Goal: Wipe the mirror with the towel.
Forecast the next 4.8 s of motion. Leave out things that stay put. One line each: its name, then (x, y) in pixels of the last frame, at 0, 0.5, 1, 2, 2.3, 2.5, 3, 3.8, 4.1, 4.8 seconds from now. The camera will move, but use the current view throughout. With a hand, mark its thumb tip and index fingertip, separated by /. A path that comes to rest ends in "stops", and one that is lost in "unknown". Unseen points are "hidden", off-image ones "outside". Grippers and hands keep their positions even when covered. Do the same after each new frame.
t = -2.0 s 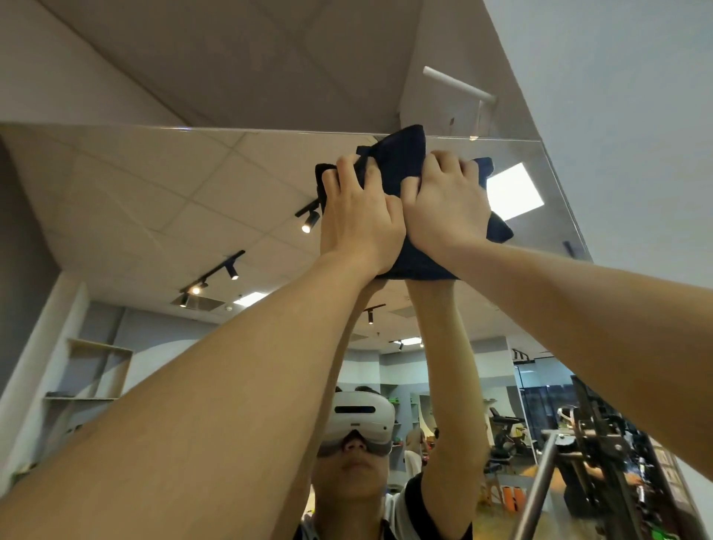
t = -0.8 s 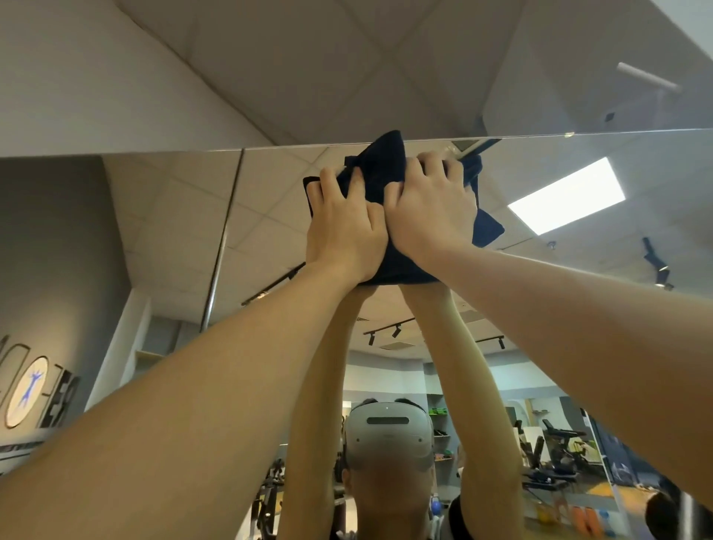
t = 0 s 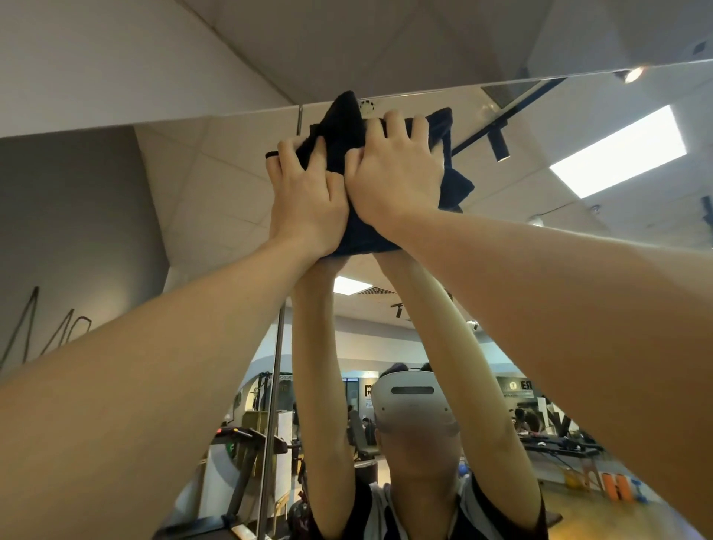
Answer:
dark navy towel: (359, 178) (343, 220) (357, 256) (582, 232) (694, 219) outside outside outside outside outside
left hand: (327, 167)/(322, 141) (300, 221)/(295, 182) (328, 266)/(310, 227) (578, 239)/(531, 198) (692, 224)/(629, 182) outside/(712, 169) outside outside outside outside
right hand: (361, 148)/(373, 141) (339, 203)/(353, 179) (354, 252)/(370, 205) (623, 218)/(593, 178) outside/(695, 165) outside outside outside outside outside

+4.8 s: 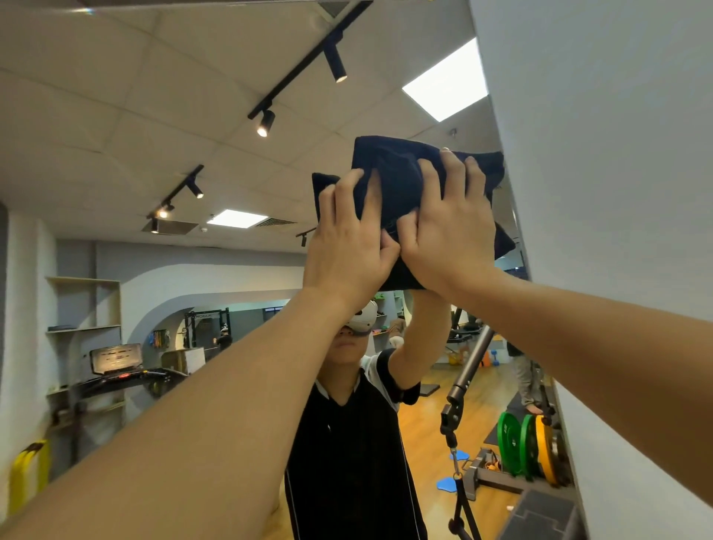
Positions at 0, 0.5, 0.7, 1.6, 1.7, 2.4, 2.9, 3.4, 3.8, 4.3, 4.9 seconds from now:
dark navy towel: (403, 208) (267, 230) (209, 237) outside outside outside outside (103, 351) (63, 266) (152, 451) (375, 237)
left hand: (377, 231)/(366, 174) (231, 254)/(222, 193) (168, 263)/(161, 204) outside outside outside outside (83, 392)/(67, 327) (38, 295)/outside (137, 505)/(120, 431) (387, 257)/(350, 207)
right hand: (408, 210)/(426, 164) (261, 233)/(286, 182) (199, 243)/(225, 190) outside outside outside outside (119, 368)/(123, 305) (51, 284)/(55, 225) (167, 489)/(153, 415) (400, 242)/(398, 195)

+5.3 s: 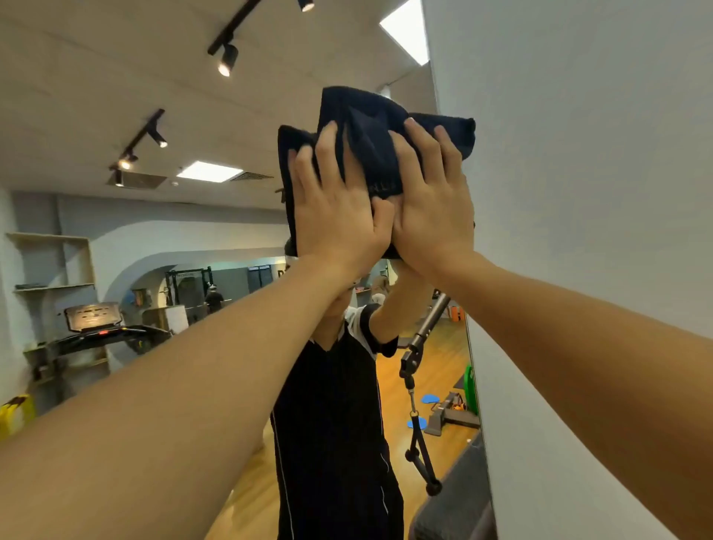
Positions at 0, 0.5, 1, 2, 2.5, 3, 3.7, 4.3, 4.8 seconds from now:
dark navy towel: (373, 169) (409, 295) (287, 322) outside outside outside outside (282, 480) (397, 273)
left hand: (379, 196)/(349, 140) (394, 333)/(381, 276) (256, 373)/(248, 309) outside outside outside outside (301, 525)/(268, 449) (410, 319)/(383, 258)
right hand: (387, 186)/(401, 134) (418, 316)/(428, 262) (280, 364)/(299, 290) outside outside outside outside (318, 487)/(306, 437) (418, 301)/(424, 253)

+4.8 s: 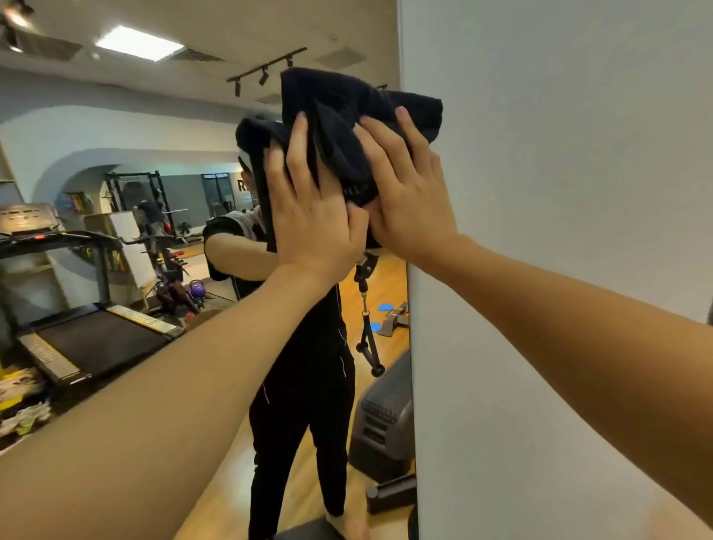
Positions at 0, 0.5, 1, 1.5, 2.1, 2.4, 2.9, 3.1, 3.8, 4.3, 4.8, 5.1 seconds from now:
dark navy towel: (336, 150) (371, 308) (241, 353) outside outside outside (7, 532) (80, 514) (331, 411) (333, 413) (338, 422) (339, 427)
left hand: (348, 200)/(322, 131) (363, 348)/(353, 301) (223, 396)/(209, 345) outside outside outside outside/(28, 518) outside/(101, 505) (344, 450)/(324, 408) (334, 450)/(323, 408) (340, 456)/(328, 415) (341, 462)/(332, 417)
right hand: (358, 183)/(366, 129) (367, 340)/(384, 295) (220, 399)/(246, 334) outside outside outside outside/(12, 531) (119, 535)/(90, 510) (351, 438)/(354, 402) (339, 439)/(348, 410) (348, 447)/(358, 415) (348, 448)/(359, 420)

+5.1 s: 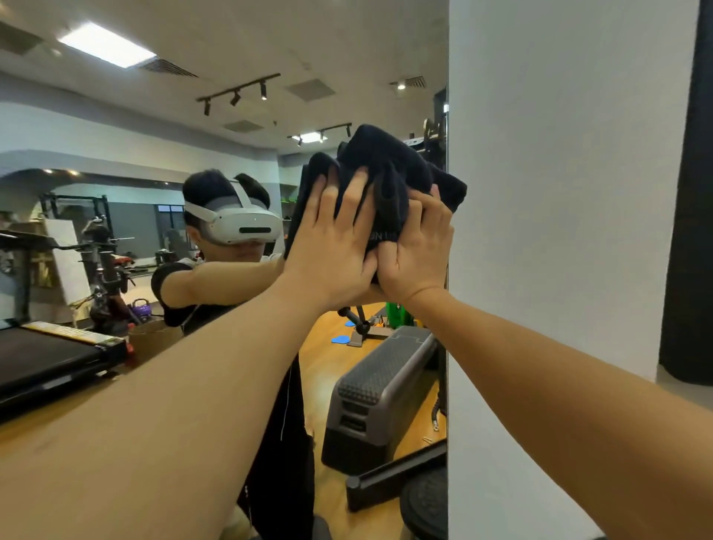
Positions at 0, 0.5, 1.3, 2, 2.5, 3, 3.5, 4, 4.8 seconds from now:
dark navy towel: (377, 200) (389, 209) (386, 267) (231, 289) outside outside (64, 525) (150, 197) (338, 429)
left hand: (378, 241)/(371, 178) (392, 251)/(379, 193) (368, 309)/(355, 257) (191, 349)/(174, 285) outside outside outside/(31, 520) (138, 254)/(91, 166) (354, 467)/(344, 409)
right hand: (381, 241)/(396, 199) (398, 247)/(405, 199) (375, 305)/(386, 248) (200, 343)/(224, 270) outside outside outside/(73, 507) (153, 246)/(149, 182) (371, 446)/(357, 405)

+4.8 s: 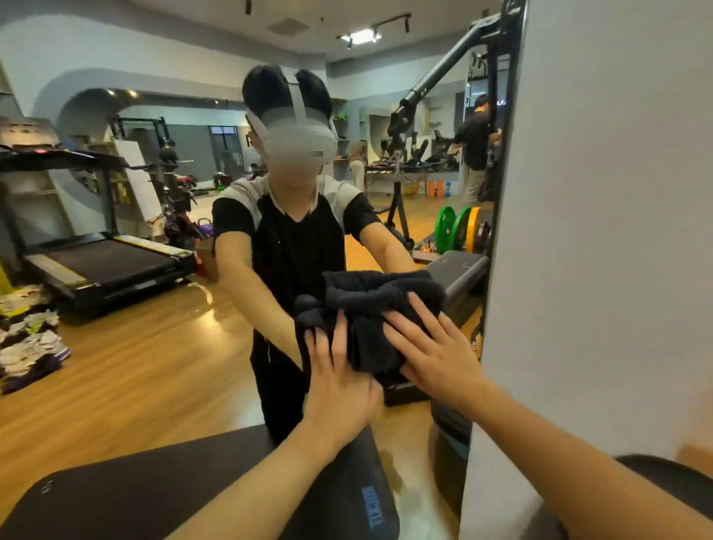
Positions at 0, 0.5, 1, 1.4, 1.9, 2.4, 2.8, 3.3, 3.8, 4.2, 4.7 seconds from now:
dark navy towel: (370, 325) (471, 243) (442, 365) (332, 380) (145, 419) (11, 467) (49, 516) (128, 508) (275, 470) (371, 446) (423, 434)
left hand: (384, 360)/(377, 307) (477, 278)/(467, 228) (419, 398)/(424, 361) (295, 422)/(293, 382) (110, 472)/(81, 424) outside outside outside/(132, 512) (299, 519)/(277, 465) (396, 503)/(377, 439) (436, 483)/(426, 437)
right hand: (402, 344)/(390, 304) (484, 265)/(486, 239) (430, 401)/(434, 367) (304, 425)/(316, 388) (123, 475)/(127, 428) (1, 530)/outside outside/(34, 526) (175, 535)/(130, 505) (320, 497)/(289, 463) (415, 466)/(390, 437) (454, 452)/(438, 426)

